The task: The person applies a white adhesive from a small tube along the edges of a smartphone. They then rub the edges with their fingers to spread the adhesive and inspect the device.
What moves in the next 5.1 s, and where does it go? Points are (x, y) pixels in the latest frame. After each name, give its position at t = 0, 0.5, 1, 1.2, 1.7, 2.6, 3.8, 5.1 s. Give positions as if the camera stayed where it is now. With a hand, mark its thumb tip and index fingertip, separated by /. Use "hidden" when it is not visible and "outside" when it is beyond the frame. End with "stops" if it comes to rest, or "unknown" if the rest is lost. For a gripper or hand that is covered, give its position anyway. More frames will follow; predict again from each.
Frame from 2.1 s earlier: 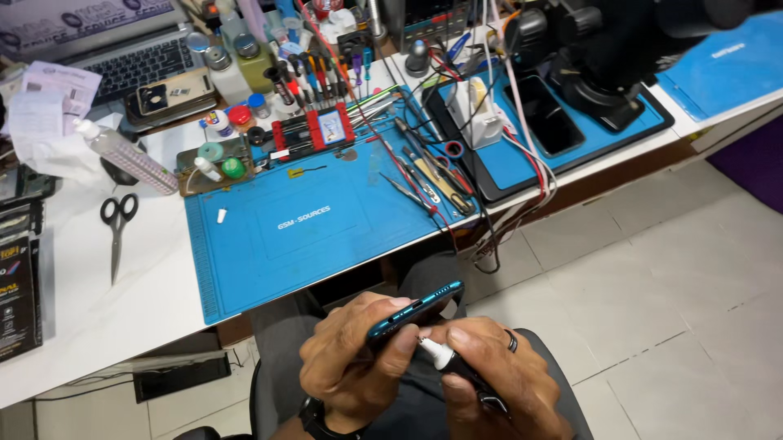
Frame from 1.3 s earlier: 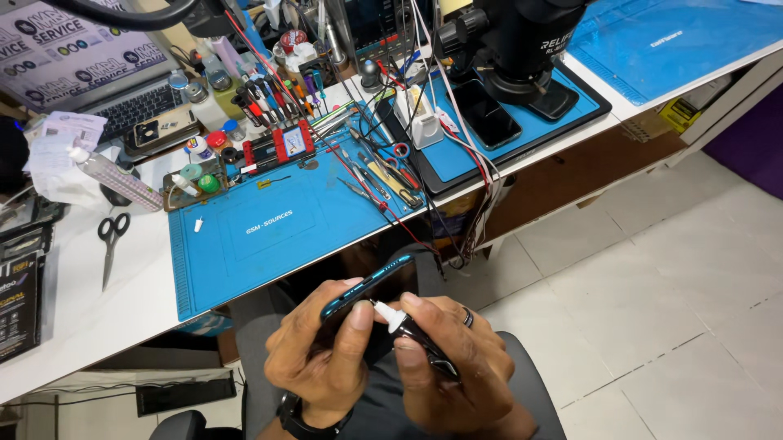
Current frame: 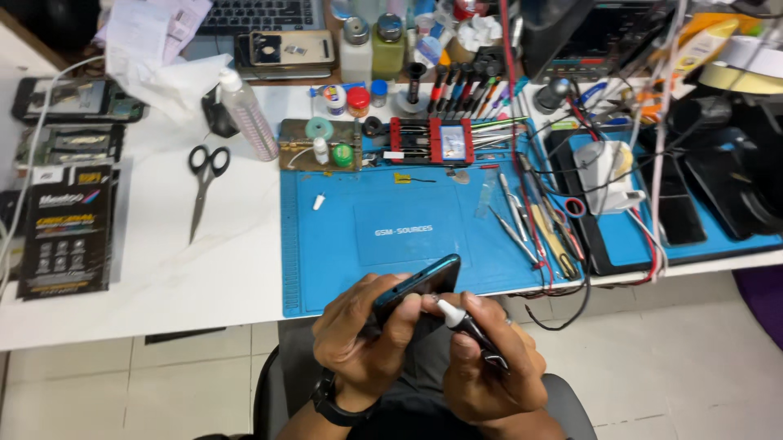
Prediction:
blue smartphone: (417, 287) (458, 303) (462, 309) (460, 310) (462, 316) (464, 326) (465, 337) (461, 347)
black adhesive tube with white nozzle: (475, 334) (492, 352) (489, 361) (496, 360) (490, 371) (506, 371) (529, 376) (549, 382)
left hand: (411, 298)/(397, 282) (453, 315)/(444, 288) (459, 329)/(451, 293) (450, 329)/(448, 295) (457, 338)/(448, 302) (456, 337)/(451, 311) (460, 349)/(451, 324) (456, 360)/(445, 333)
right hand: (465, 338)/(477, 303) (488, 354)/(496, 317) (483, 366)/(490, 326) (489, 359)/(496, 324) (483, 371)/(490, 334) (501, 374)/(510, 337) (523, 378)/(532, 336) (544, 382)/(553, 346)

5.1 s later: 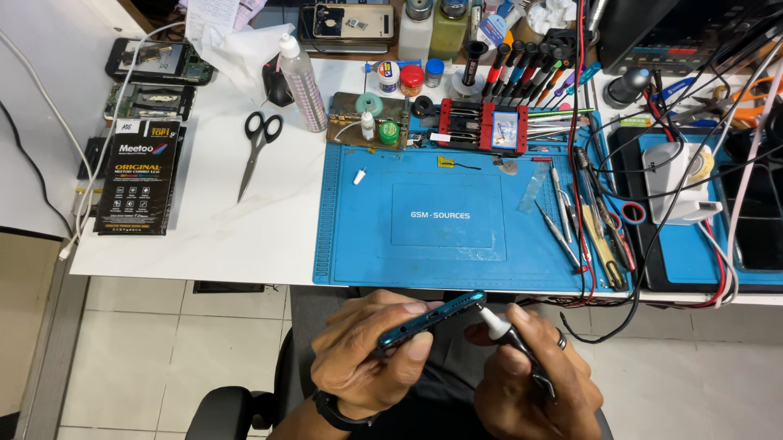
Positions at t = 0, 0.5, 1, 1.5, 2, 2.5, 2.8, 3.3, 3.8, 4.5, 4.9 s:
blue smartphone: (431, 321) (423, 293) (445, 280) (449, 276) (449, 279) (453, 278) (454, 280) (457, 280) (458, 282) (457, 283) (456, 272)
black adhesive tube with white nozzle: (517, 348) (520, 299) (556, 330) (492, 335) (493, 339) (496, 342) (491, 349) (492, 349) (499, 346) (511, 349) (493, 330)
left hand: (425, 334)/(416, 310) (378, 297)/(365, 284) (432, 293)/(420, 267) (439, 294)/(422, 271) (434, 299)/(420, 277) (439, 301)/(425, 279) (439, 304)/(427, 282) (443, 306)/(426, 285) (442, 306)/(428, 287) (440, 307)/(428, 284) (438, 297)/(423, 273)
right hand: (512, 349)/(521, 314) (506, 295)/(531, 278) (553, 331)/(569, 299) (500, 320)/(494, 299) (501, 323)/(494, 304) (497, 332)/(501, 308) (491, 333)/(490, 310) (498, 334)/(494, 312) (499, 339)/(502, 310) (510, 352)/(505, 309) (487, 333)/(489, 292)

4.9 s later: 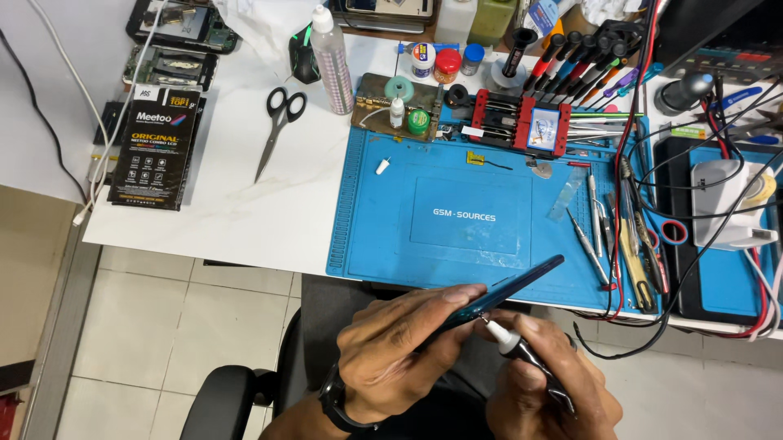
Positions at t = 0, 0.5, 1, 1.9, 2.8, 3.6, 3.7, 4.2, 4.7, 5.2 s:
blue smartphone: (495, 295) (499, 291) (499, 299) (499, 301) (494, 304) (496, 315) (497, 316) (524, 311) (527, 325) (532, 329)
black adhesive tube with white nozzle: (530, 362) (529, 362) (533, 368) (528, 379) (512, 390) (532, 389) (529, 393) (541, 393) (514, 394) (518, 398)
left hand: (471, 318)/(460, 293) (474, 320)/(464, 294) (472, 326)/(465, 302) (475, 329)/(464, 307) (474, 341)/(459, 310) (471, 350)/(456, 324) (471, 347)/(460, 321) (447, 344)/(424, 315) (468, 350)/(473, 319) (470, 353)/(473, 323)
right hand: (524, 366)/(527, 317) (528, 364)/(528, 322) (532, 369)/(533, 326) (525, 376)/(524, 334) (512, 378)/(502, 342) (528, 388)/(528, 342) (526, 394)/(527, 345) (541, 399)/(537, 348) (519, 379)/(510, 348) (530, 378)/(515, 349)

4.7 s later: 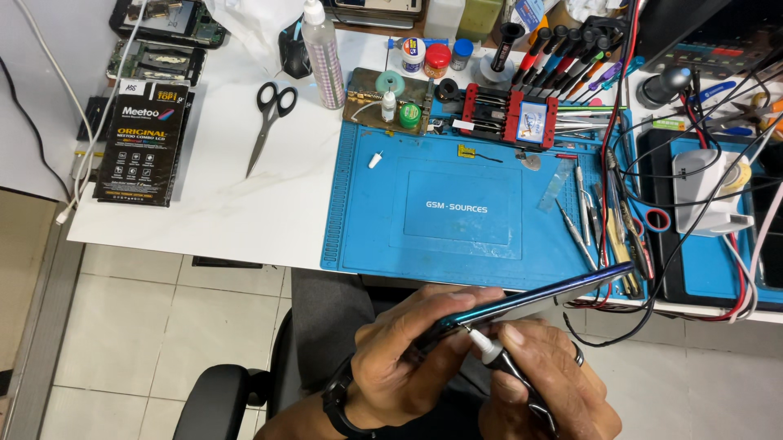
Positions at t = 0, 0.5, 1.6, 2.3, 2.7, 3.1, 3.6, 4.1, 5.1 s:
black adhesive tube with white nozzle: (511, 373) (515, 378) (530, 371) (526, 374) (527, 374) (531, 369) (539, 366) (532, 369) (540, 368)
left hand: (467, 331)/(471, 299) (469, 334)/(472, 303) (461, 338)/(466, 303) (463, 338)/(465, 305) (457, 337)/(460, 304) (455, 337)/(454, 304) (451, 339)/(446, 303) (446, 339)/(442, 304) (446, 341)/(438, 306)
right hand: (516, 358)/(507, 329) (526, 358)/(511, 330) (532, 353)/(527, 328) (530, 359)/(523, 332) (530, 354)/(523, 331) (526, 358)/(527, 327) (538, 362)/(537, 326) (527, 360)/(528, 327) (539, 363)/(539, 329)

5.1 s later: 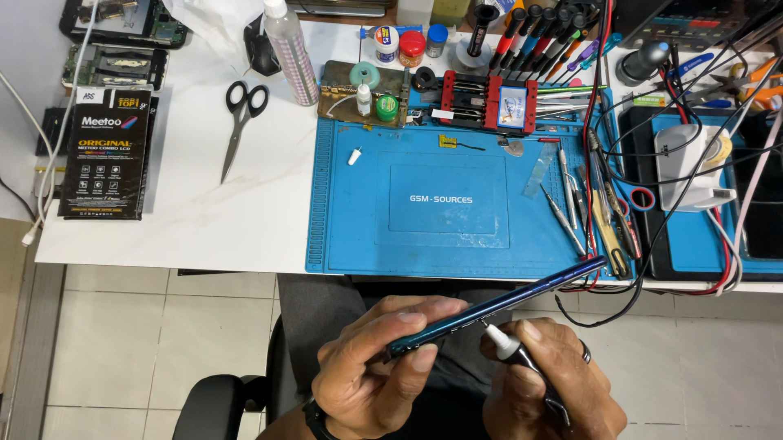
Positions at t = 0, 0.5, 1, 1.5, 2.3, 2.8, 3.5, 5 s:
black adhesive tube with white nozzle: (527, 368) (547, 356) (539, 360) (553, 352) (546, 352) (570, 339) (566, 338) (591, 322)
left hand: (430, 347)/(419, 312) (426, 346)/(416, 315) (426, 345)/(416, 314) (424, 345)/(415, 313) (421, 344)/(409, 311) (418, 345)/(404, 313) stops
right hand: (526, 363)/(525, 327) (545, 359)/(549, 319) (538, 367)/(540, 324) (554, 353)/(555, 313) (546, 354)/(549, 317) (568, 340)/(573, 302) (566, 341)/(571, 300) (597, 320)/(597, 290)

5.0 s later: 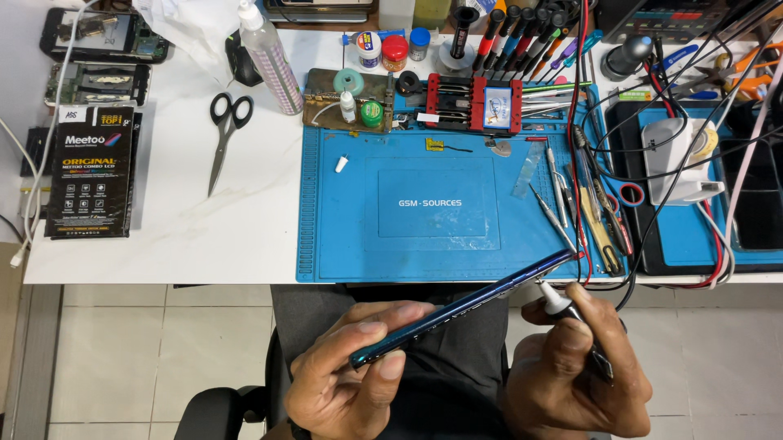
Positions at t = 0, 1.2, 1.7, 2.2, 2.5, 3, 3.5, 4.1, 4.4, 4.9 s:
blue smartphone: (462, 307) (467, 308) (467, 309) (467, 307) (467, 307) (462, 307) (450, 281) (448, 302) stops
black adhesive tube with white nozzle: (575, 324) (597, 317) (593, 318) (596, 315) (603, 313) (613, 305) (581, 249) (572, 278) (485, 325) (484, 331)
left hand: (395, 354)/(378, 323) (400, 355)/(380, 326) (403, 360)/(382, 327) (403, 356)/(384, 326) (402, 356)/(382, 326) (396, 356)/(377, 327) (389, 326)/(358, 303) (442, 315)/(432, 256) (450, 320)/(442, 264) (453, 323)/(444, 270)
right hand: (580, 322)/(580, 290) (607, 316)/(602, 291) (601, 319)/(601, 290) (606, 316)/(605, 291) (610, 315)/(609, 289) (623, 305)/(621, 276) (561, 250)/(589, 217) (563, 269)/(573, 245) (473, 314)/(485, 292) (474, 321)/(483, 297)

